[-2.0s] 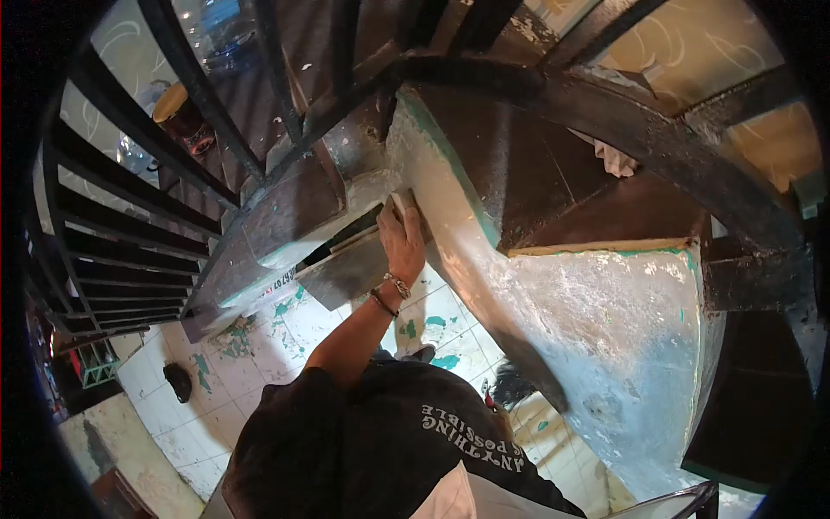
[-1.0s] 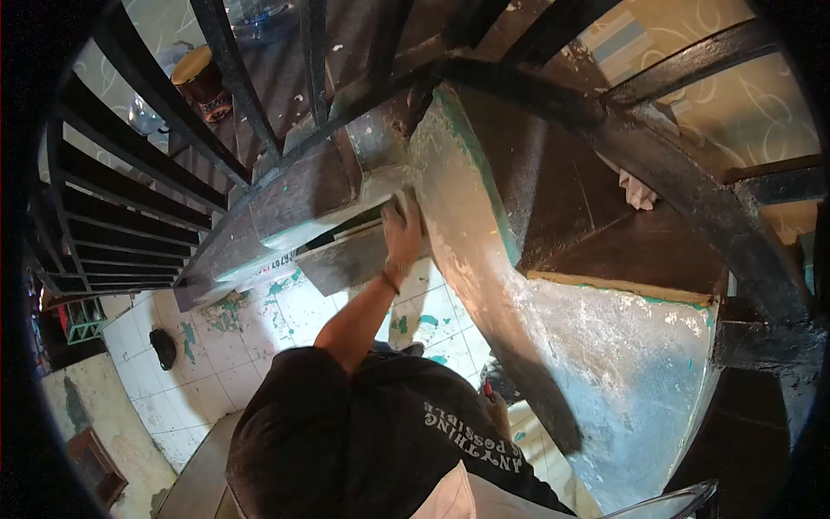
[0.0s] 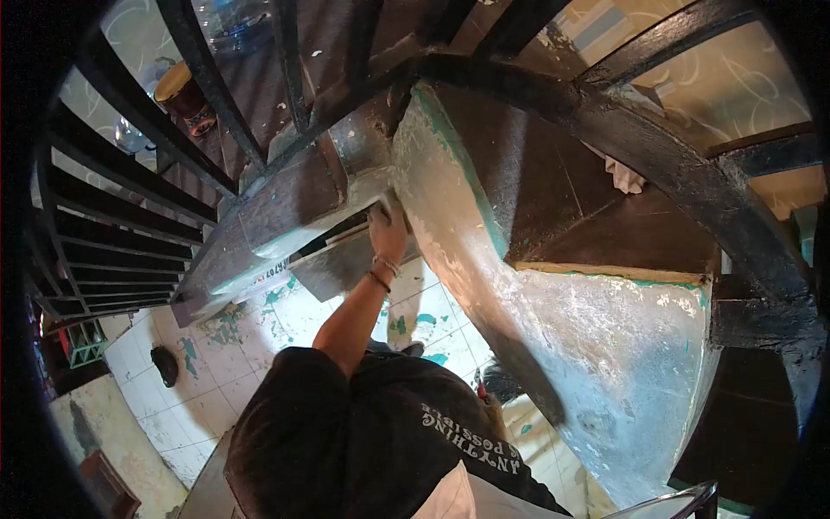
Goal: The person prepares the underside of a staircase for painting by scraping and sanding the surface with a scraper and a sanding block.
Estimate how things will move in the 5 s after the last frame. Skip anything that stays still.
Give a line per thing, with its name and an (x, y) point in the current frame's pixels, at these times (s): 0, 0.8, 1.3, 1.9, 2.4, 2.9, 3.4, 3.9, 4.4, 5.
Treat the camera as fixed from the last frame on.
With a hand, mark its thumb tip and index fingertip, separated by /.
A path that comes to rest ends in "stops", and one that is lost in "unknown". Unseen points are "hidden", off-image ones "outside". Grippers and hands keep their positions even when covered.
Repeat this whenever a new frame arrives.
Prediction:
white sanding block: (388, 205) (391, 183) (389, 197) (405, 180) (421, 180) (442, 127) (436, 226) (439, 242) (405, 230) (490, 331)
red, black and yellow scraper: (482, 394) (479, 394) (475, 382) (478, 395) (485, 394) (482, 393) (484, 401) (486, 416) (489, 425) (484, 430)
left hand: (392, 201)/(390, 208) (396, 177)/(393, 191) (397, 189)/(390, 201) (420, 187)/(410, 186) (427, 189)/(409, 174) (458, 142)/(424, 114) (447, 238)/(416, 210) (453, 246)/(426, 222) (421, 226)/(409, 225) (492, 334)/(470, 308)
right hand: (476, 399)/(479, 394) (472, 397)/(475, 392) (467, 386)/(470, 382) (472, 396)/(475, 391) (479, 394)/(480, 394) (475, 397)/(477, 392) (476, 403)/(481, 397) (479, 417)/(482, 413) (482, 428)/(484, 423) (479, 433)/(481, 429)

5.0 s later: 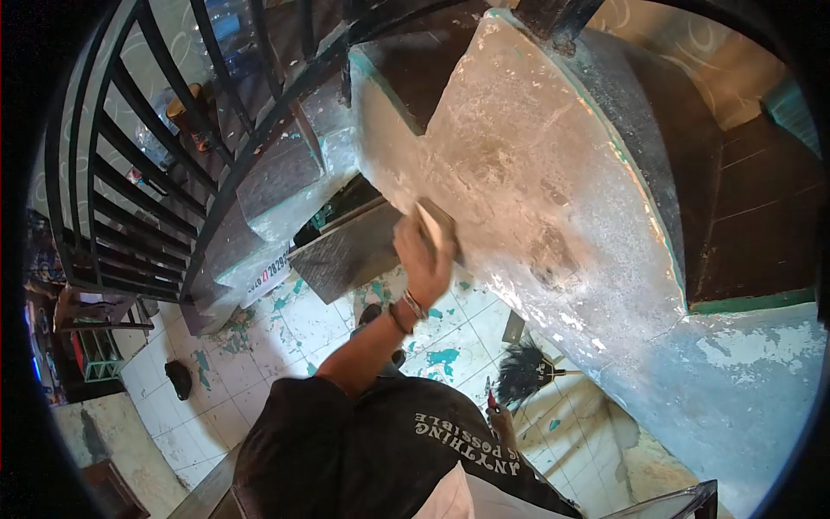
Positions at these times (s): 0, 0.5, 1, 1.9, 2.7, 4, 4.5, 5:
white sanding block: (436, 224) (404, 174) (381, 150) (367, 169) (364, 172) (361, 173) (361, 145) (362, 92)
red, black and yellow scraper: (493, 406) (482, 413) (484, 404) (460, 375) (454, 369) (451, 378) stops
left hand: (436, 222)/(414, 206) (415, 177)/(394, 160) (400, 158)/(372, 144) (384, 170)/(361, 160) (371, 163)/(359, 164) (364, 161)/(370, 175) (366, 133)/(364, 143) (371, 92)/(356, 86)
right hand: (486, 409)/(490, 406) (477, 414)/(483, 408) (475, 404)/(478, 403) (452, 380)/(455, 379) (446, 369)/(453, 364) (443, 376)/(449, 374) (443, 376)/(451, 371) (440, 378)/(446, 377)

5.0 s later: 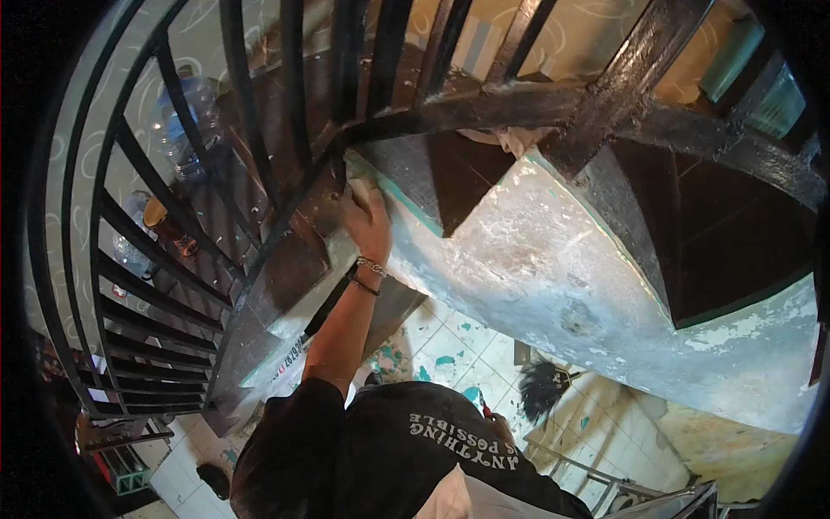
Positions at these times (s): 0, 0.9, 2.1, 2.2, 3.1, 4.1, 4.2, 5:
white sanding block: (363, 192) (545, 202) (548, 241) (561, 234) (235, 392) (414, 352) (433, 354) (661, 336)
red, black and yellow scraper: (489, 415) (507, 426) (484, 466) (476, 478) (303, 334) (276, 336) stops
left hand: (375, 193)/(354, 185) (558, 227)/(517, 166) (553, 264)/(541, 201) (563, 258)/(557, 194) (245, 392)/(232, 383) (404, 351)/(403, 343) (423, 358)/(418, 352) (489, 109)/(465, 32)
right hand: (482, 417)/(486, 414) (498, 428)/(502, 426) (465, 478)/(473, 454) (455, 489)/(470, 462) (313, 354)/(314, 327) (404, 382)/(442, 357) (418, 383)/(467, 362) (659, 357)/(657, 339)

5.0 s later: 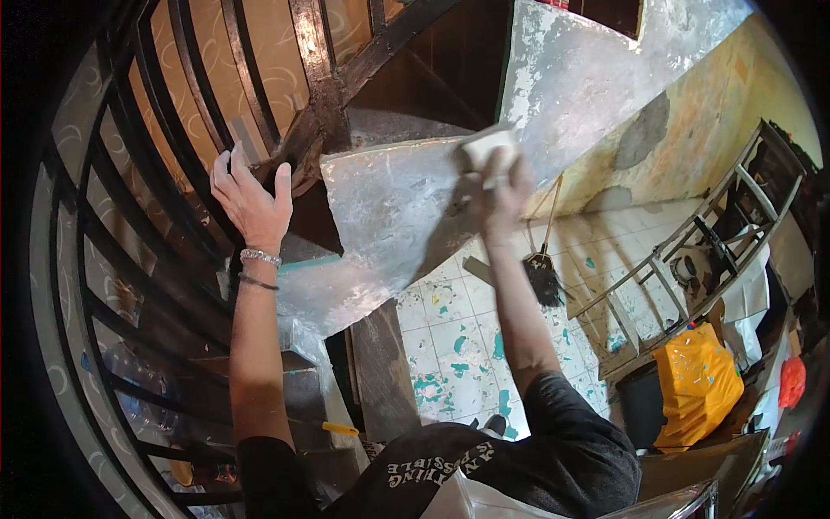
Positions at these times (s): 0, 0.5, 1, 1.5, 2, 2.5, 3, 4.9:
white sanding block: (489, 148) (376, 190) (363, 201) (356, 155) (321, 170) (356, 278) (367, 293) (539, 176)
left hand: (282, 165)/(236, 144) (252, 157)/(221, 159) (250, 154)/(226, 159) (251, 153)/(233, 162) (250, 156)/(230, 164) (250, 159)/(231, 166) (252, 156)/(233, 165) (240, 157)/(236, 165)
right hand: (500, 155)/(493, 152) (399, 203)/(408, 185) (388, 217)/(371, 204) (386, 178)/(362, 155) (352, 191)/(325, 172) (382, 273)/(354, 272) (391, 293)/(369, 289) (502, 196)/(519, 184)

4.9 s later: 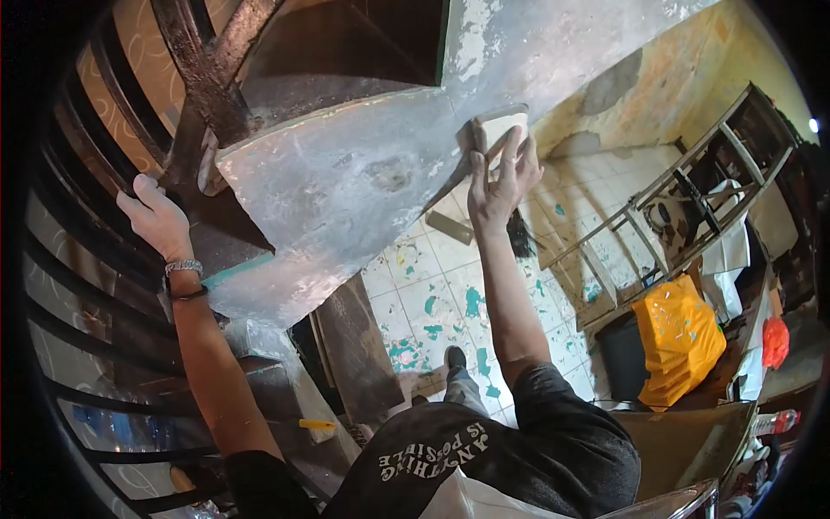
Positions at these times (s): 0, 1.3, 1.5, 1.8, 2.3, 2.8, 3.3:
white sanding block: (502, 132) (292, 195) (301, 253) (309, 250) (319, 248) (323, 246) (341, 305)
left hand: (138, 176)/(141, 182) (142, 177)/(131, 181) (143, 177)/(133, 182) (257, 258)/(212, 256) (327, 249)/(328, 241) (334, 234)/(318, 253) (322, 311)/(320, 301)
right hand: (456, 160)/(477, 144) (324, 203)/(297, 190) (335, 235)/(299, 246) (348, 249)/(315, 245) (371, 259)/(341, 246) (470, 147)/(458, 104) (380, 225)/(340, 207)

